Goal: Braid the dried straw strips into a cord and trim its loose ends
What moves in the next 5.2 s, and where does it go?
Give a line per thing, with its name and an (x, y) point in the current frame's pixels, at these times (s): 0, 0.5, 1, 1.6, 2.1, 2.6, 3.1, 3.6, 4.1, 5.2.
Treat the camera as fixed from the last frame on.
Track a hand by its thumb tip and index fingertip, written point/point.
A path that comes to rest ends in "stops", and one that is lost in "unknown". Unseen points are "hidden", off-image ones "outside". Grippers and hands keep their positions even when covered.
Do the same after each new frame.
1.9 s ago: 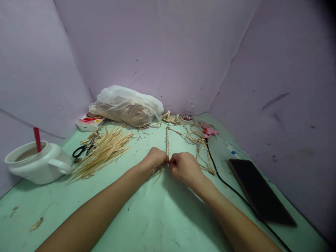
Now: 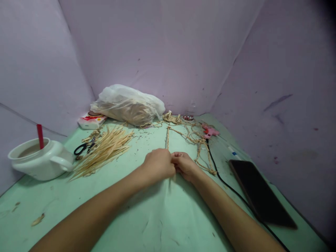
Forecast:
left hand: (169, 164)/(167, 165) (167, 162)/(167, 164) (167, 163)/(164, 160) (166, 164)/(164, 161) (166, 163)/(164, 161) (167, 164)/(166, 164) (166, 167)/(167, 170) (178, 180)/(178, 171) (129, 168)/(133, 152) (167, 166)/(165, 166)
right hand: (169, 161)/(169, 160) (167, 162)/(168, 161) (173, 162)/(170, 164) (165, 172)/(168, 177) (168, 161)/(168, 163) (169, 163)/(170, 165) (170, 162)/(170, 163) (168, 159)/(169, 160) (168, 160)/(169, 161) (172, 164)/(170, 166)

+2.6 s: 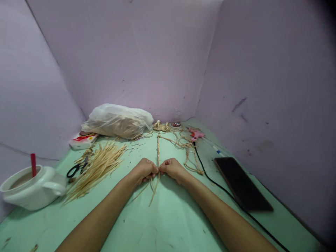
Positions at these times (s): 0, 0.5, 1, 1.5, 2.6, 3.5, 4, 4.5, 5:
left hand: (158, 172)/(157, 173) (158, 175)/(158, 178) (167, 186)/(168, 178) (122, 182)/(124, 167) (159, 175)/(156, 175) (159, 174)/(158, 174) (157, 177)/(158, 178) (164, 183)/(166, 181) (157, 173)/(160, 174)
right hand: (161, 171)/(161, 173) (160, 170)/(160, 171) (158, 168)/(160, 169) (158, 168)/(159, 170) (163, 172)/(161, 174) (164, 159)/(164, 163) (161, 173)/(162, 175) (162, 173)/(161, 172) (159, 171)/(161, 173)

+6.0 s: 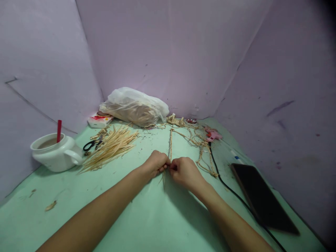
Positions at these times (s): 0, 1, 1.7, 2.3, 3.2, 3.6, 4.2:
left hand: (170, 166)/(167, 164) (168, 169)/(168, 169) (165, 158)/(166, 159) (170, 164)/(170, 168) (164, 161)/(166, 162) (169, 167)/(168, 167) (170, 167)/(168, 166)
right hand: (173, 170)/(169, 172) (171, 166)/(172, 167) (172, 165)/(172, 165) (173, 166)/(173, 165) (172, 166)/(172, 166) (173, 168)/(172, 167) (175, 169)/(173, 171)

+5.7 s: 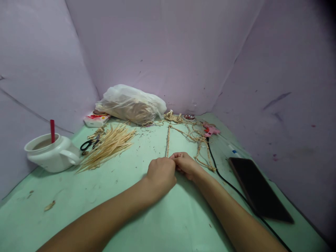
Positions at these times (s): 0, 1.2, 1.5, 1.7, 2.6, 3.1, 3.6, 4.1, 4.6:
left hand: (172, 175)/(174, 173) (168, 165)/(166, 164) (168, 164)/(165, 164) (166, 164)/(164, 163) (165, 165)/(166, 164) (162, 166)/(163, 166) unknown

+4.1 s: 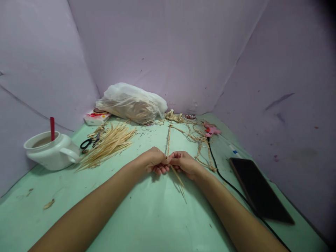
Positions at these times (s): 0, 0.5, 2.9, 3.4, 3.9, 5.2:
braided straw cord: (169, 142) (169, 143) (171, 136) (174, 131) (170, 134) (175, 134)
left hand: (168, 164)/(169, 167) (167, 165)/(164, 162) (171, 124)/(169, 125) unknown
right hand: (168, 162)/(169, 162) (169, 165)/(169, 164) (176, 144)/(173, 148) (175, 144)/(172, 148) (175, 145)/(172, 149) (209, 110)/(215, 109)

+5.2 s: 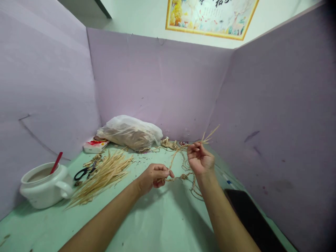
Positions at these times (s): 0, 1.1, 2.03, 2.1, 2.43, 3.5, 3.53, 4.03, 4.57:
braided straw cord: (171, 165) (169, 174) (145, 185) (145, 186) (145, 187) (156, 186) stops
left hand: (171, 175)/(168, 178) (147, 162)/(153, 155) (142, 151)/(152, 146) (143, 154)/(155, 150) (152, 159)/(152, 161) (159, 164)/(160, 173) (159, 164)/(160, 174) (156, 164)/(157, 168) (157, 160)/(156, 164)
right hand: (199, 143)/(203, 143) (178, 154)/(180, 157) (160, 176)/(163, 178) (161, 180)/(163, 182) (162, 180)/(164, 183) (159, 164)/(162, 161) (159, 163)/(163, 161) (156, 167)/(158, 167) (156, 166)/(158, 168)

